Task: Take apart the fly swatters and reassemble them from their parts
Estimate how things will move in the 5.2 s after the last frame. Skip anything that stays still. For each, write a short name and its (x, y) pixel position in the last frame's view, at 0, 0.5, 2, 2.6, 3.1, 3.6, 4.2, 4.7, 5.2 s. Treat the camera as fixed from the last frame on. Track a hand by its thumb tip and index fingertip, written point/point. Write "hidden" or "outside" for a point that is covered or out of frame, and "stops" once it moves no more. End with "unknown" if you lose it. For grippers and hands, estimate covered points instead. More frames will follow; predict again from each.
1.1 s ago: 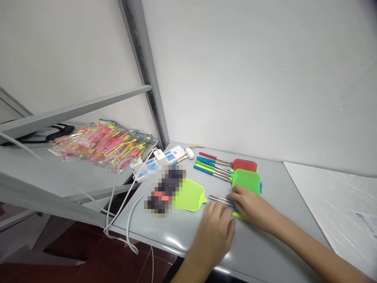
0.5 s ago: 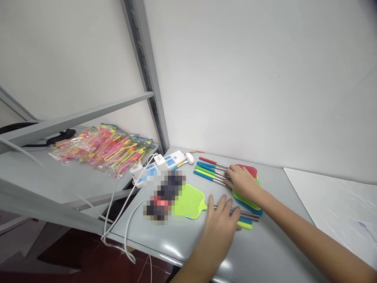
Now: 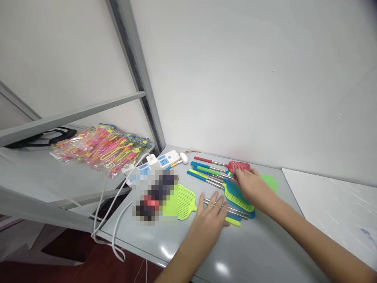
green fly swatter head with metal rod: (257, 182) (318, 227) (330, 237) (345, 215) (341, 246) (327, 243) (325, 237) (314, 246) (327, 263)
green handle grip: (207, 171) (251, 214) outside (232, 235) (232, 243) (234, 226) (232, 226) (229, 227) (229, 227)
left hand: (229, 222)/(230, 204) (235, 218)/(232, 201) outside (235, 234)/(237, 236) (237, 243)/(235, 239) (227, 228)/(233, 215) (222, 224)/(225, 223) (220, 224)/(225, 223) (227, 229)/(227, 216)
right hand: (233, 179)/(236, 182) (288, 228)/(279, 227) (290, 269)/(284, 263) (294, 208)/(290, 207) (293, 231)/(288, 228) (282, 227)/(278, 223) (284, 226)/(279, 218) (314, 220)/(303, 213) (268, 230)/(257, 226)

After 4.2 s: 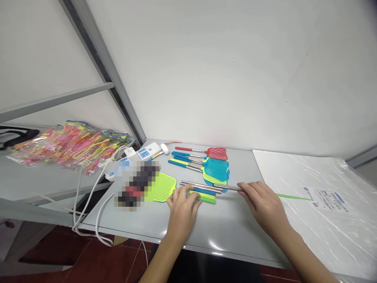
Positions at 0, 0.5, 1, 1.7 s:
green fly swatter head with metal rod: (266, 193) (255, 199) (260, 207) (224, 210)
left hand: (198, 201)/(200, 200) (196, 201)/(200, 199) (198, 202)/(199, 192) (161, 194)/(165, 190)
right hand: (242, 192)/(239, 187) (257, 182)/(251, 179) (226, 195)/(220, 195) (226, 206)/(232, 210)

